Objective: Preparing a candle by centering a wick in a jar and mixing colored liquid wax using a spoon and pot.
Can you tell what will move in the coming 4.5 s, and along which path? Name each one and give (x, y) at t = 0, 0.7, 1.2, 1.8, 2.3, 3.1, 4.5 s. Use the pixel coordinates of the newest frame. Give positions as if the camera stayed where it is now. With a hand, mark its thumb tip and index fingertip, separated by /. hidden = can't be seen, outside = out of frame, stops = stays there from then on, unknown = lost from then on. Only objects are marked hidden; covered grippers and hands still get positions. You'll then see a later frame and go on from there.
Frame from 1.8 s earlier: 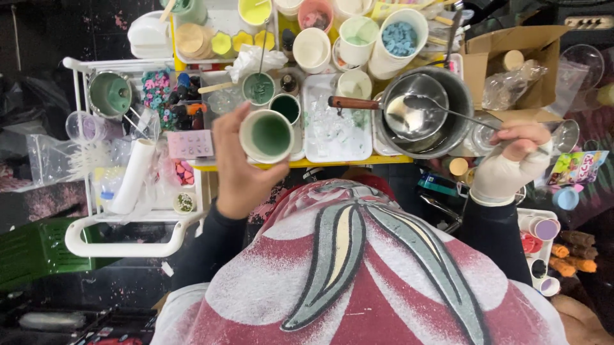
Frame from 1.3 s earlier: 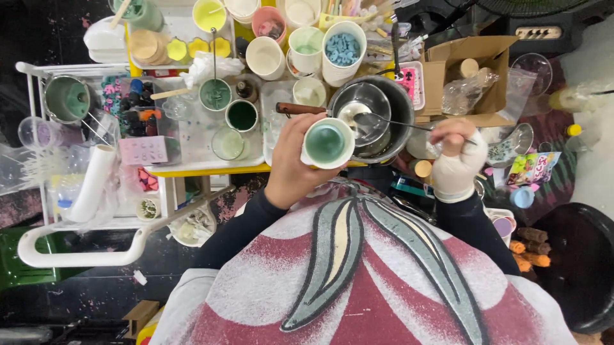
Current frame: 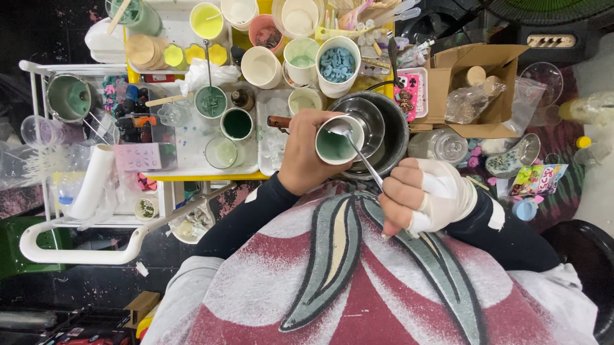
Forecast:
white paper cup with green wax: (339, 140) (343, 146) (331, 134) (344, 137) (343, 142) (339, 153) (345, 147)
long metal spoon: (367, 166) (403, 118) (399, 143) (394, 154) (367, 175) (376, 171) (385, 168)
left hand: (351, 154)/(338, 118) (354, 155)/(336, 127) (346, 131)/(316, 120) (363, 145)/(333, 113) (356, 158)/(336, 119) (351, 179)/(342, 127) (355, 178)/(346, 126)
right hand: (373, 226)/(381, 195) (455, 79)/(435, 108) (462, 133)/(442, 146) (461, 208)/(438, 183) (378, 239)/(382, 202) (394, 224)/(396, 196) (398, 223)/(400, 191)

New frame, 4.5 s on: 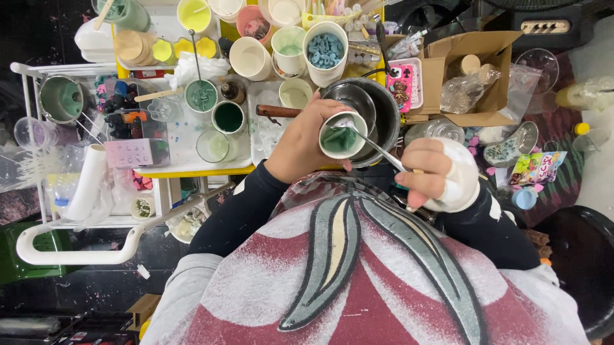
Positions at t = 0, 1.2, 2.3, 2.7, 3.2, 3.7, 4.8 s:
white paper cup with green wax: (342, 135) (336, 131) (298, 133) (298, 135) (301, 134) (330, 132) (324, 150)
long metal spoon: (384, 153) (393, 113) (367, 145) (375, 137) (384, 129) (385, 168) (389, 165)
left hand: (354, 167)/(343, 113) (358, 155)/(326, 113) (329, 157)/(275, 121) (331, 157)/(277, 123) (332, 157)/(282, 119) (283, 115)/(322, 104) (301, 127)/(313, 125)
right hand: (399, 209)/(399, 176) (443, 85)/(423, 104) (376, 189)/(380, 167) (384, 175)/(389, 158) (411, 155)/(410, 146) (457, 255)/(433, 208) (435, 185)/(413, 178)

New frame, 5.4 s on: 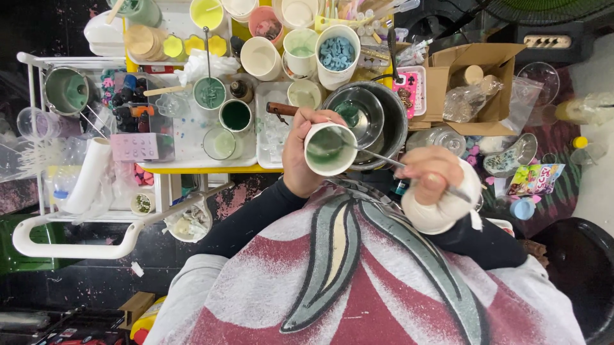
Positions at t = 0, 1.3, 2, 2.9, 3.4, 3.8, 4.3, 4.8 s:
white paper cup with green wax: (330, 149) (319, 141) (321, 147) (318, 137) (326, 160) (323, 144) (325, 148) (315, 137)
long metal spoon: (395, 164) (391, 130) (390, 163) (404, 140) (395, 144) (404, 145) (400, 157) (418, 140)
left hand: (307, 122)/(319, 123) (293, 114)/(314, 116) (291, 122)/(320, 118) (291, 123)/(313, 114) (311, 128)/(330, 136) (293, 121)/(318, 122) (309, 134)/(328, 129) (292, 122)/(314, 117)
right hand: (425, 182)/(409, 174) (435, 110)/(411, 128) (426, 191)/(408, 172) (482, 130)/(437, 145) (438, 144)/(413, 153) (472, 122)/(441, 148) (444, 168)/(421, 169) (488, 116)/(457, 145)

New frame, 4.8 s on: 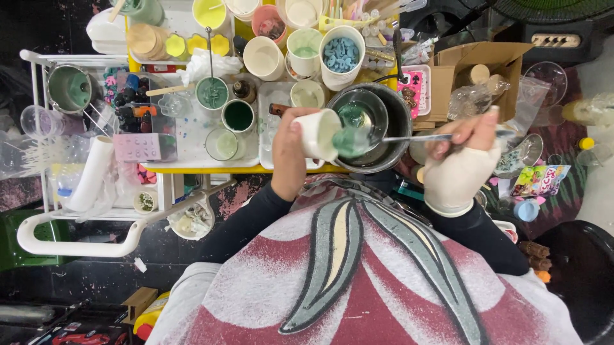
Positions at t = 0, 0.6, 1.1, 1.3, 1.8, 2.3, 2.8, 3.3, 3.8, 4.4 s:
white paper cup with green wax: (318, 135) (280, 132) (291, 119) (291, 121) stops
long metal spoon: (422, 138) (405, 125) (400, 126) (395, 118) (394, 115) (396, 117) (401, 116) (398, 104) (392, 110) (393, 104)
left hand: (294, 120)/(317, 115) (246, 130)/(268, 112) (259, 110)/(280, 99) (261, 111)/(283, 102) (263, 117)/(283, 104) (264, 119)/(283, 105) (263, 119)/(282, 105) (265, 124)/(283, 109) (266, 124)/(283, 108) (264, 118)/(280, 104)
right hand: (494, 114)/(462, 143) (436, 121)/(428, 126) (417, 112)/(412, 122) (418, 107)/(414, 118) (418, 103)/(414, 111) (428, 100)/(420, 116) (429, 96)/(423, 112) (426, 83)/(417, 100) (407, 90)/(404, 108) (415, 84)/(410, 101)

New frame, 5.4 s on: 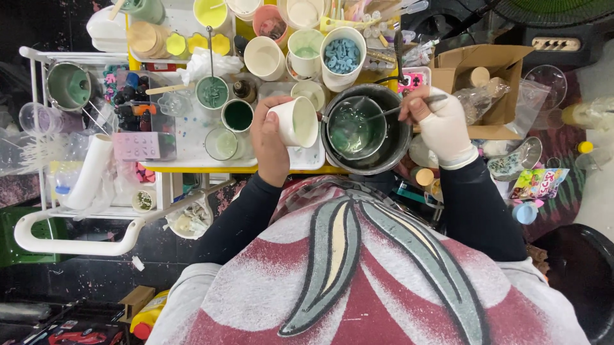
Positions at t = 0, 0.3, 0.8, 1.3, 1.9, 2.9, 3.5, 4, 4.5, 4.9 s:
white paper cup with green wax: (295, 122) (294, 122) (290, 125) (318, 127) (339, 142) (333, 148) (340, 149) (349, 150) (354, 166) (356, 172)
long metal spoon: (393, 110) (396, 108) (398, 124) (445, 113) (369, 181) (388, 188) (396, 186) (400, 184) (391, 181) (411, 133)
small steel pot with wooden handle: (356, 127) (355, 128) (356, 126) (376, 117) stops
left hand: (271, 113)/(287, 102) (270, 114)/(287, 103) (267, 118)/(286, 106) (292, 116)/(304, 104) (312, 108)/(340, 118) (304, 111)/(338, 120) (314, 109)/(348, 126) (326, 106)/(354, 130) (355, 135)/(362, 154) (358, 137)/(370, 154)
right hand: (410, 100)/(405, 108) (416, 94)/(410, 107) (432, 134)/(426, 134) (512, 97)/(480, 120) (375, 236)/(382, 211) (410, 253)/(410, 213) (421, 238)/(419, 203) (416, 237)/(421, 206) (425, 235)/(414, 208) (422, 121)/(417, 133)

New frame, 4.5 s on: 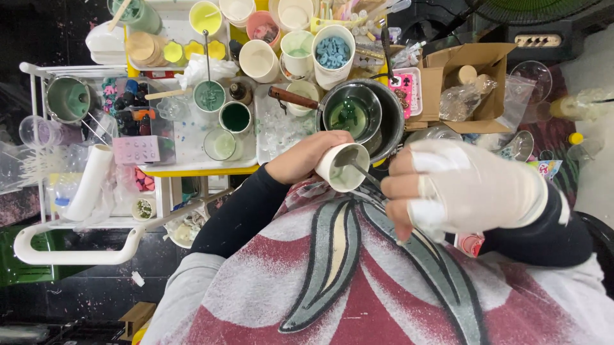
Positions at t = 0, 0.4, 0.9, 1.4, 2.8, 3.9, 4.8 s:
white paper cup with green wax: (342, 167) (346, 172) (338, 159) (329, 147) (310, 136) (305, 138) (308, 141)
long metal spoon: (374, 180) (392, 132) (403, 132) (400, 134) (389, 140) (395, 152) (357, 169)
left hand: (343, 136)/(351, 155) (346, 138)/(358, 154) (329, 129)/(344, 140) (304, 126)/(331, 122) (281, 129)/(296, 109) (272, 116)/(295, 116) (282, 122)/(294, 120)
right hand: (410, 232)/(397, 206) (401, 120)/(399, 132) (435, 110)/(422, 132) (457, 108)/(436, 131) (433, 124)/(412, 147) (431, 139)/(416, 160) (379, 166)/(373, 174)

